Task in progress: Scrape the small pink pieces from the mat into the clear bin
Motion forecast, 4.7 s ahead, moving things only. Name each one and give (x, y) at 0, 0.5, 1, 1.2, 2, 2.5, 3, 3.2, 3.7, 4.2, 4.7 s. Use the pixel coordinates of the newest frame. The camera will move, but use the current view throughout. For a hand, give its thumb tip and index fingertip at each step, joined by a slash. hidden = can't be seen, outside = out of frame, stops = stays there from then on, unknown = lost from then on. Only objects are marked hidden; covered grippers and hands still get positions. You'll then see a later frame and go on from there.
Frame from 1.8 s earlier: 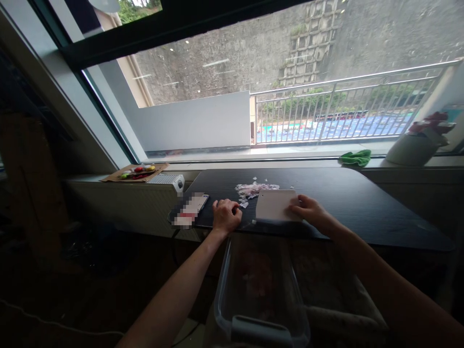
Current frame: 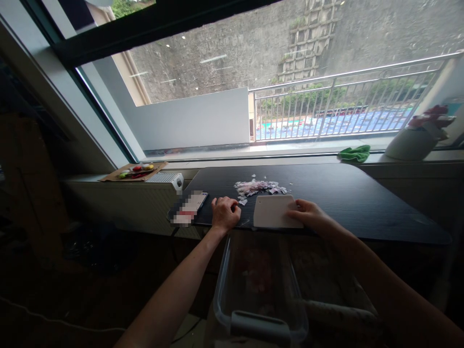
white plastic scraper card: (276, 212) (269, 193) (274, 194) (278, 191) (274, 196) (274, 193) (272, 193) (270, 198) (291, 193) (283, 189) (256, 190)
right hand: (283, 213)/(285, 207) (276, 196)/(278, 192) (285, 195)/(287, 190) (287, 194)/(289, 190) (286, 197)/(285, 192) (283, 196)/(284, 189) (282, 197)/(284, 192) (281, 199)/(282, 193) (302, 196)/(304, 189) (293, 191)/(294, 186) (266, 190)/(265, 184)

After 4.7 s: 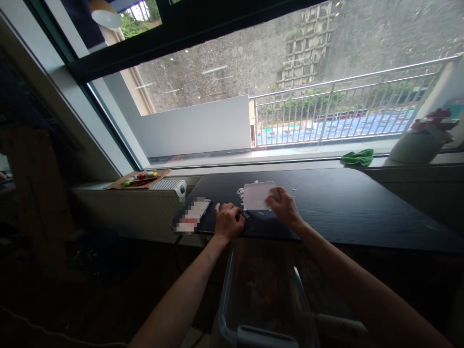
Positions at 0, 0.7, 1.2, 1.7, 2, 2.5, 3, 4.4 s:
white plastic scraper card: (260, 196) (313, 205) (336, 213) (335, 215) (334, 218) (328, 216) (331, 217) (279, 202)
right hand: (270, 196)/(269, 191) (326, 206)/(325, 200) (351, 214)/(350, 207) (349, 216)/(348, 210) (350, 217)/(347, 211) (342, 217)/(341, 211) (346, 218)/(344, 212) (289, 203)/(289, 197)

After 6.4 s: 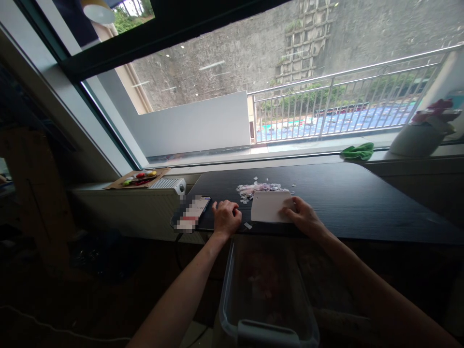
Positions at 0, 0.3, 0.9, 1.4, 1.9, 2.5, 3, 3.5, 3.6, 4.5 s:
white plastic scraper card: (271, 207) (267, 206) (272, 207) (267, 212) (271, 200) (267, 192) (267, 189) (271, 195) (270, 197) (267, 199)
right hand: (283, 209)/(284, 204) (277, 207)/(278, 202) (283, 207)/(282, 203) (279, 210)/(278, 204) (282, 203)/(283, 198) (274, 194)/(276, 193) (275, 193)/(276, 191) (282, 197)/(281, 193) (282, 198)/(281, 194) (278, 199)/(276, 194)

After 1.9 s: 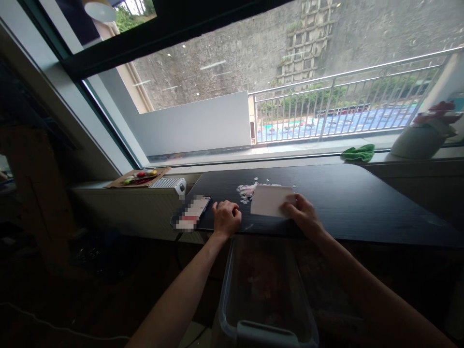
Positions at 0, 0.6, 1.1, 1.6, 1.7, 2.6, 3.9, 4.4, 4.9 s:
white plastic scraper card: (272, 201) (268, 193) (268, 190) (272, 196) (271, 198) (268, 200) (262, 203) (272, 207) (273, 207)
left hand: (235, 211)/(240, 211) (237, 213)/(240, 213) (235, 211)/(238, 213) (235, 212)/(238, 213) (235, 212)/(238, 214) (234, 212)/(238, 213) (241, 227)/(243, 217) (245, 233)/(245, 221) (246, 234)/(248, 223)
right hand: (283, 204)/(284, 199) (274, 195)/(277, 194) (276, 194)/(277, 192) (283, 198)/(282, 194) (283, 199)/(282, 195) (279, 200)/(277, 195) (271, 204)/(269, 199) (282, 210)/(281, 204) (281, 210)/(281, 205)

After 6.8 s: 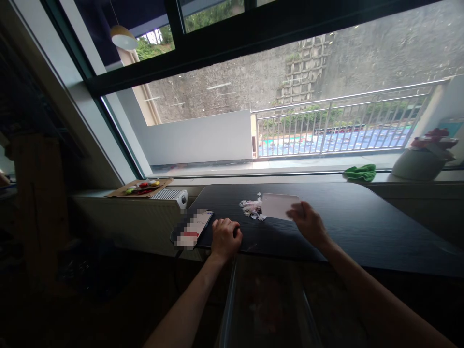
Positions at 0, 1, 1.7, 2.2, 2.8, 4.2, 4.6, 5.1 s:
white plastic scraper card: (281, 207) (281, 213) (288, 213) (309, 215) (331, 220) (338, 220) (333, 231) (344, 236)
right hand: (289, 209)/(291, 207) (292, 215)/(293, 214) (300, 214)/(299, 211) (319, 217)/(319, 214) (345, 219)/(342, 215) (351, 224)/(350, 219) (348, 235)/(345, 228) (360, 239)/(357, 232)

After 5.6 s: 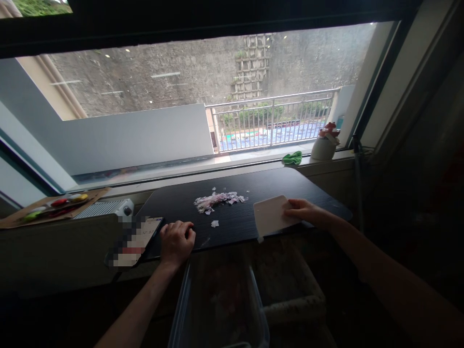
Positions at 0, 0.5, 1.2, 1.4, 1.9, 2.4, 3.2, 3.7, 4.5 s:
white plastic scraper card: (273, 215) (266, 212) (235, 209) (235, 207) (233, 204) (241, 204) (253, 205) (256, 207) (270, 202)
small pink paper piece: (215, 223) (215, 223) (215, 223) (215, 223) (215, 223) (224, 226) (234, 225) stops
left hand: (191, 229)/(194, 227) (191, 229)/(194, 227) (192, 229)/(196, 227) (193, 229)/(196, 227) (193, 229)/(196, 227) (192, 229)/(196, 226) (226, 234)/(231, 227) (230, 236)/(236, 228) (198, 225)/(201, 223)
right hand: (282, 214)/(280, 209) (274, 211)/(273, 204) (246, 208)/(246, 205) (244, 208)/(244, 205) (242, 207)/(243, 204) (250, 206)/(250, 203) (262, 207)/(261, 203) (267, 206)/(266, 203) (281, 202)/(279, 198)

